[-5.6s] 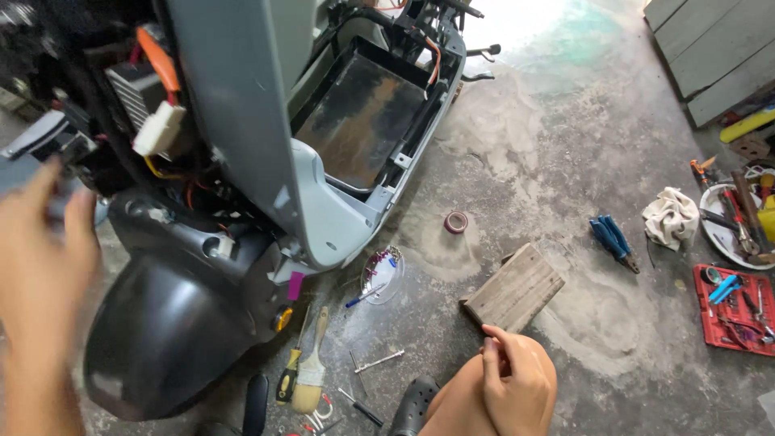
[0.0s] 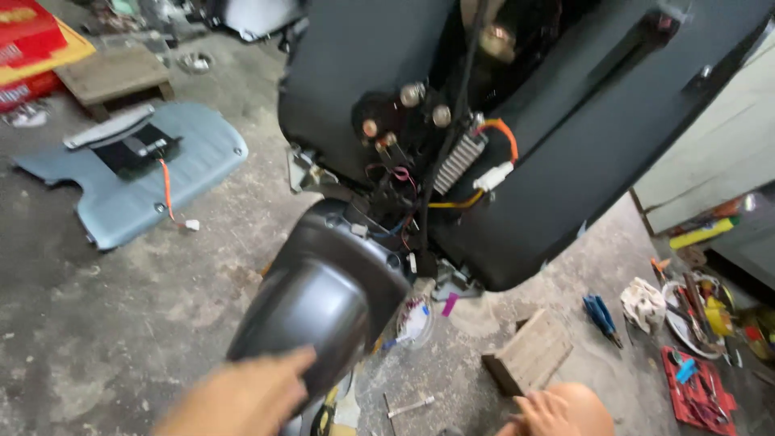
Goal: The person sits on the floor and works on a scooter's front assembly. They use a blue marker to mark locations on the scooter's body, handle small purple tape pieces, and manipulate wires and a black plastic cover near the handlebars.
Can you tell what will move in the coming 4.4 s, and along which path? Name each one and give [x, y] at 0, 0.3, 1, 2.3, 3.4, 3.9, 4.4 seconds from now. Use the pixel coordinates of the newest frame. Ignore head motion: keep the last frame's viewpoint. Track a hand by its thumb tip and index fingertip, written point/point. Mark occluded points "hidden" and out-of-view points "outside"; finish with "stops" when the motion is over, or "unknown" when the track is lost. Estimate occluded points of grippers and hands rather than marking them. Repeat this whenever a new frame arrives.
large black plastic leg shield cover: [496, 115] [496, 115] [509, 70] [492, 54] [499, 34] [505, 46] [455, 178]
left hand: [296, 390]/[307, 349] [280, 129]/[277, 112] [325, 74]/[323, 87] [322, 81]/[319, 97] [303, 70]/[284, 39] [302, 57]/[284, 10] [528, 435]/[541, 401]

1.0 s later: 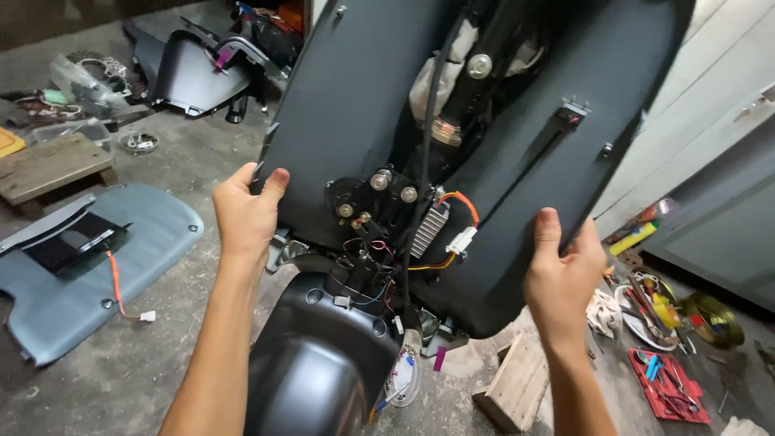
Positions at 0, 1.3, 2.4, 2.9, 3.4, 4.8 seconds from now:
large black plastic leg shield cover: [454, 151] [436, 133] [444, 138] [449, 139] [426, 253] [426, 253]
left hand: [287, 168]/[286, 177] [284, 172]/[282, 185] [267, 170]/[244, 144] [279, 190]/[258, 154] outside [418, 349]/[409, 319]
right hand: [548, 208]/[545, 205] [542, 208]/[534, 210] outside outside unknown

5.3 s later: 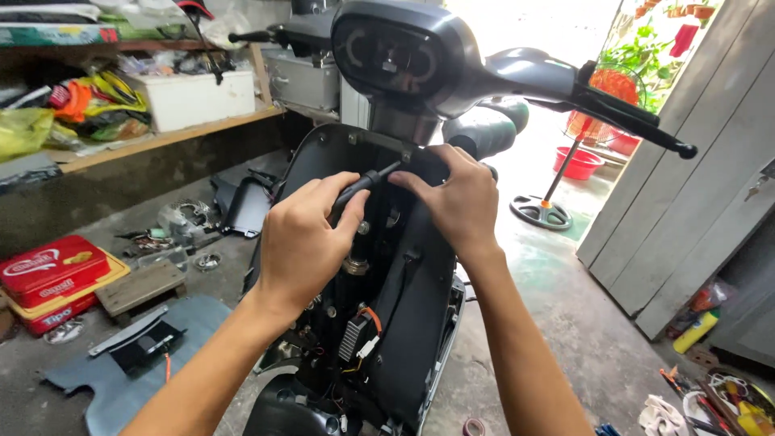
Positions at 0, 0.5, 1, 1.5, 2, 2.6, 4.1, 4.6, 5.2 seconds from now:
black-handled screwdriver: [361, 187] [369, 179] [383, 175] [391, 178] [383, 178] [399, 193] [410, 223] [397, 210] [364, 203]
large black plastic leg shield cover: [369, 266] [367, 257] [369, 263] [382, 266] [356, 297] stops
left hand: [362, 194]/[355, 176] [367, 191]/[360, 173] [379, 193]/[368, 178] [389, 192]/[369, 195] [366, 175]/[353, 176] [386, 174]/[363, 217] [395, 239]/[376, 233] [378, 218]/[361, 225] [342, 196]/[331, 215]
right hand: [394, 175]/[425, 155] [398, 168]/[426, 155] [399, 171]/[426, 158] [405, 177]/[432, 155] [402, 189]/[397, 179] [412, 190]/[380, 167] [413, 216]/[393, 192] [419, 189]/[395, 181] [410, 177]/[400, 162]

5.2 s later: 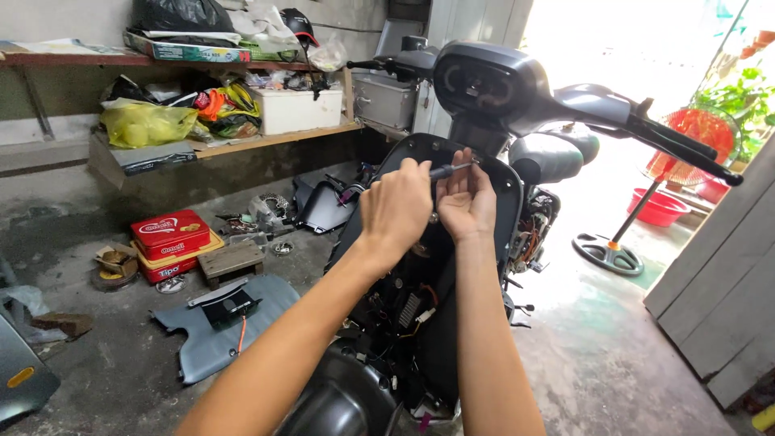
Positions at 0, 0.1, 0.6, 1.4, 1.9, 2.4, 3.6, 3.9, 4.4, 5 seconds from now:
black-handled screwdriver: [441, 172] [424, 170] [396, 150] [403, 153] [409, 152] [410, 151] [411, 153] [413, 152] [406, 151] [403, 153]
left hand: [426, 163]/[413, 181] [406, 161]/[397, 181] [382, 144]/[374, 162] [389, 146]/[379, 164] [394, 144]/[381, 161] [398, 143]/[383, 160] [399, 144]/[384, 160] [411, 164]/[390, 155] [409, 157]/[394, 152] [396, 145]/[386, 160]
right hand: [476, 165]/[470, 152] [471, 162]/[464, 153] [453, 180]/[445, 171] [448, 188]/[440, 177] [446, 185]/[436, 179] [421, 154]/[418, 144] [421, 154]/[418, 149] [421, 153]/[419, 148] [423, 145]/[417, 166] [420, 139]/[411, 159]

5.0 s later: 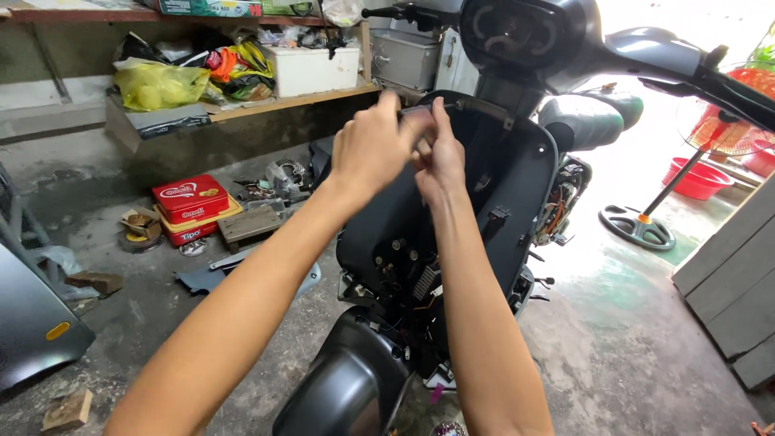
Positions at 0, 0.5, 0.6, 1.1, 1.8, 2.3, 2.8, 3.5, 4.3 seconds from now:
black-handled screwdriver: [421, 116] [418, 118] [418, 121] [413, 124] hidden hidden [428, 124] [446, 151] [468, 185]
left hand: [414, 105]/[402, 123] [409, 100]/[397, 133] [420, 120]/[395, 121] [408, 101]/[395, 123] [432, 140]/[405, 130] [423, 121]/[394, 120] [428, 127]/[402, 127] [436, 119]/[410, 123] [452, 182]/[450, 170]
right hand: [441, 99]/[430, 122] [439, 107]/[429, 121] [438, 103]/[436, 131] [439, 109]/[433, 133] [453, 110]/[450, 138] [458, 110]/[449, 104] [459, 108]/[448, 99] [453, 108]/[448, 107] [578, 173]/[556, 184]

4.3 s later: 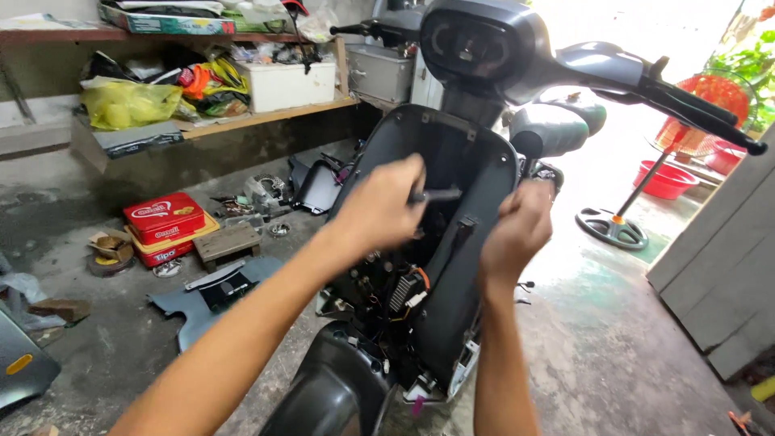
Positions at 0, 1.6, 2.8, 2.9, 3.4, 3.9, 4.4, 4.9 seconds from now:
black-handled screwdriver: [431, 196] outside outside outside [154, 366] outside outside outside
small black plastic hook piece: hidden outside [181, 418] [185, 396] [194, 349] [199, 318] stops
left hand: [416, 193]/[414, 182] outside/[353, 421] [198, 435]/[190, 432] [172, 423]/[171, 431] [175, 354]/[174, 363] outside outside outside

